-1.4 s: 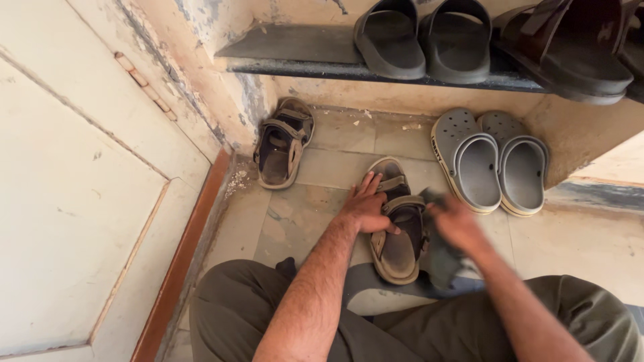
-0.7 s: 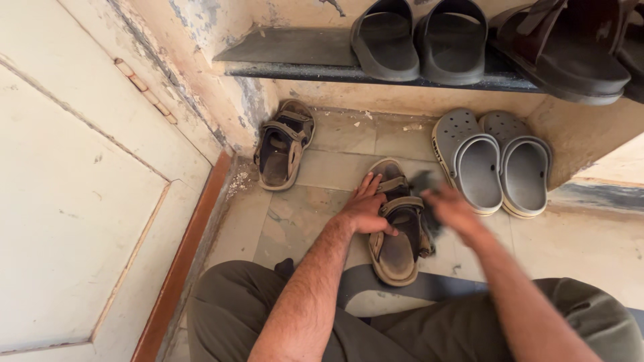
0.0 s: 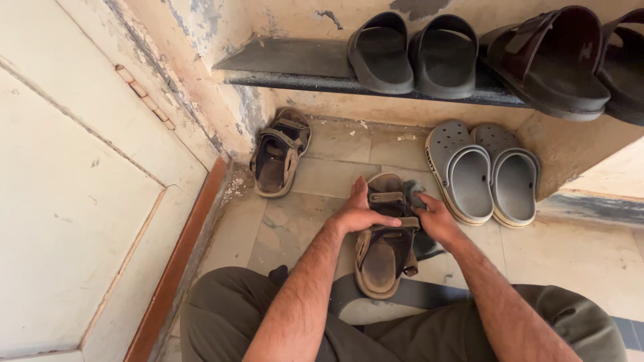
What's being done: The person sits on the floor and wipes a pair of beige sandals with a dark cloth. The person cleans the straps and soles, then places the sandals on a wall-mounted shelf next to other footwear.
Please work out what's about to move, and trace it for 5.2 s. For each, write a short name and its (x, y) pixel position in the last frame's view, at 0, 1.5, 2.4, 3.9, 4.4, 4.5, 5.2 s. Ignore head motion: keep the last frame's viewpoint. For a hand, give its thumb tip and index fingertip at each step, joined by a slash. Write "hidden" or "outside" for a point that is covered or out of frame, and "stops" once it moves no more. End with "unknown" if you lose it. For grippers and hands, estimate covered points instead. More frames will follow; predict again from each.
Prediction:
beige strapped sandal: (384, 234) (385, 252) (396, 248) (384, 225) (402, 217) (403, 217) (395, 217)
dark green cloth: (421, 221) (403, 188) (433, 232) (406, 196) (406, 186) (391, 171) (423, 205)
left hand: (397, 225)/(361, 177) (387, 263)/(363, 198) (403, 262)/(357, 223) (377, 228)/(369, 214) (389, 226)/(383, 202) (388, 224)/(382, 200) (388, 229)/(372, 199)
right hand: (417, 205)/(417, 194) (403, 192)/(405, 176) (419, 198)/(425, 189) (390, 200)/(389, 192) (385, 191)/(386, 183) (388, 194)/(391, 184) (432, 192)/(437, 186)

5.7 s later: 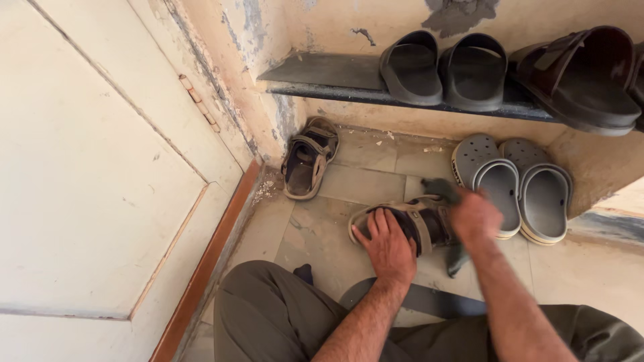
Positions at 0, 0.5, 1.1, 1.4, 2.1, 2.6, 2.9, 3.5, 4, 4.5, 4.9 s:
beige strapped sandal: (411, 225) (402, 221) (407, 220) (413, 219) (408, 213) (388, 189) (393, 193) (413, 214) (419, 228) (405, 217) (382, 202)
dark green cloth: (448, 206) (449, 259) (459, 251) (424, 285) (412, 262) (417, 295) (476, 181) (447, 184) (444, 201) (424, 204) (406, 243)
left hand: (411, 240)/(384, 212) (399, 225)/(371, 211) (415, 232)/(387, 202) (405, 226)/(382, 207) (395, 204)/(371, 208) (371, 186)/(357, 198) (377, 186)/(363, 199) (402, 197)/(384, 212) (420, 205)/(398, 210) (398, 194)/(374, 207) (370, 188)/(353, 207)
right hand: (455, 209)/(454, 191) (452, 245)/(458, 243) (448, 237)/(458, 229) (422, 258)/(417, 246) (423, 241)/(425, 229) (404, 276)/(399, 259) (467, 192)/(478, 182) (445, 167)/(448, 154) (447, 207)/(452, 188) (423, 209)/(428, 197) (408, 247)/(415, 226)

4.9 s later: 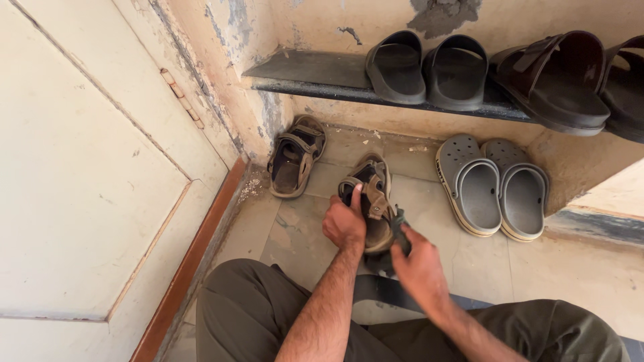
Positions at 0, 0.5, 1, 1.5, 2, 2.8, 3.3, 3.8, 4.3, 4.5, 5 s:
beige strapped sandal: (371, 201) (394, 203) (365, 188) (400, 202) (406, 235) (372, 206) (343, 205) (332, 189) (327, 188) (324, 193) (323, 193)
dark green cloth: (394, 241) (419, 208) (388, 219) (447, 204) (428, 207) (388, 195) (365, 189) (347, 238) (340, 178) (350, 214) (348, 198)
left hand: (360, 186)/(343, 205) (382, 186)/(362, 204) (350, 185)/(350, 209) (386, 199)/(360, 176) (413, 195)/(405, 191) (353, 153)/(357, 173) (310, 146)/(322, 164) (291, 155)/(302, 169) (297, 154)/(311, 168) (286, 158)/(299, 169) (281, 161)/(294, 173)
right hand: (396, 245)/(404, 224) (416, 214)/(416, 198) (371, 248)/(374, 215) (430, 217)/(441, 183) (422, 213)/(423, 194) (389, 183)/(393, 166) (364, 203)/(367, 181) (367, 263)/(349, 246) (334, 205)/(340, 181) (358, 247)/(350, 222) (347, 231)/(348, 190)

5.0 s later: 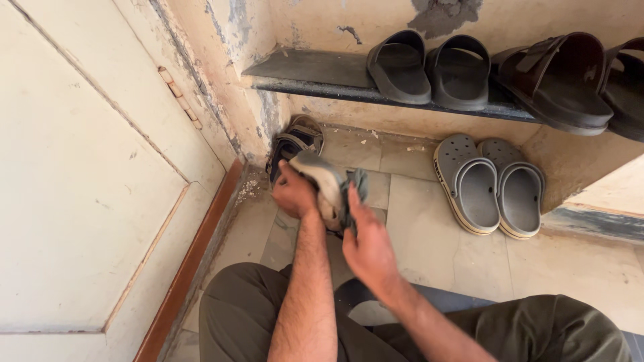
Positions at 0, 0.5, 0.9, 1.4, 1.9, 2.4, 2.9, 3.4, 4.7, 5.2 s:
beige strapped sandal: (325, 191) (342, 191) (366, 209) (365, 214) (370, 211) (369, 200) (386, 211) (389, 210) (387, 208) (373, 205)
dark green cloth: (353, 196) (385, 252) (438, 243) (417, 258) (439, 236) (443, 222) (405, 228) (410, 230) (394, 264) (371, 293)
left hand: (283, 159)/(295, 172) (295, 157)/(304, 175) (340, 180)/(331, 197) (341, 196)/(314, 187) (367, 204)/(353, 201) (380, 230)/(349, 181) (396, 217)/(360, 197) (398, 217)/(364, 195) (398, 213)/(365, 198) (386, 206)/(353, 198)
right hand: (353, 230)/(354, 189) (401, 243)/(394, 219) (399, 225)/(400, 196) (401, 269)/(385, 256) (452, 226)/(466, 195) (468, 198)/(472, 198) (402, 229)/(405, 210) (414, 212)/(416, 199) (409, 236)/(413, 226) (371, 295)/(363, 270)

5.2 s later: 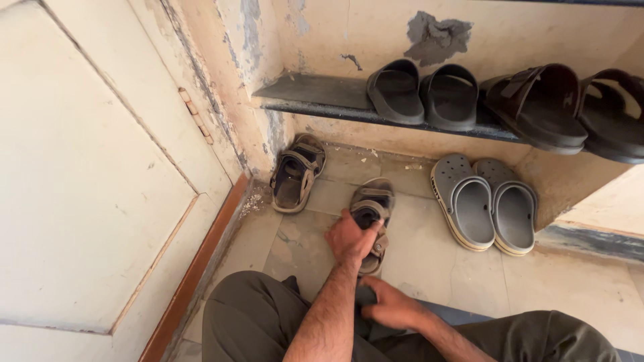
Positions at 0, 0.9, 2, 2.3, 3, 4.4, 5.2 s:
beige strapped sandal: (369, 221) (300, 183) (283, 84) (282, 66) (279, 76) stops
beige strapped sandal: (298, 173) (298, 173) (298, 173) (298, 173) (298, 173) (298, 173) (321, 187)
dark green cloth: (367, 307) (397, 280) (397, 280) (397, 280) (397, 280) (397, 280) (409, 244)
left hand: (381, 222)/(350, 215) (317, 170)/(269, 181) (306, 114)/(263, 82) (294, 83)/(263, 71) (413, 117)/(388, 81) (346, 171)/(339, 142) (338, 202)/(337, 197)
right hand: (367, 309)/(359, 285) (297, 283)/(334, 185) (379, 128)/(395, 91) (400, 127)/(421, 97) (467, 135)/(465, 116) (411, 180)/(429, 169) (436, 223)/(434, 207)

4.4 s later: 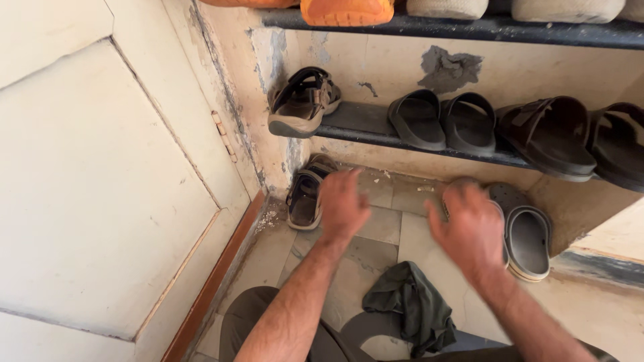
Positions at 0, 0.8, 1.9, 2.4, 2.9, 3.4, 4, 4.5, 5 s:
beige strapped sandal: (309, 193) (338, 207) (401, 233) (395, 250) (415, 249) (430, 260) stops
dark green cloth: (411, 305) (423, 268) (476, 261) (432, 248) (412, 253) (429, 235) (447, 232) (455, 235) (459, 240)
left hand: (363, 194)/(357, 167) (352, 223)/(352, 218) (405, 261)/(400, 252) (400, 274)/(378, 229) (417, 286)/(409, 249) (431, 294)/(441, 270) (402, 281)/(433, 257) (409, 291)/(438, 265) (411, 297)/(439, 266)
right hand: (428, 206)/(445, 196) (450, 247)/(447, 231) (506, 238)/(498, 218) (464, 232)/(452, 208) (404, 245)/(410, 225) (424, 254)/(416, 230) (446, 241)/(429, 223) (452, 229)/(432, 214) (458, 232)/(442, 217)

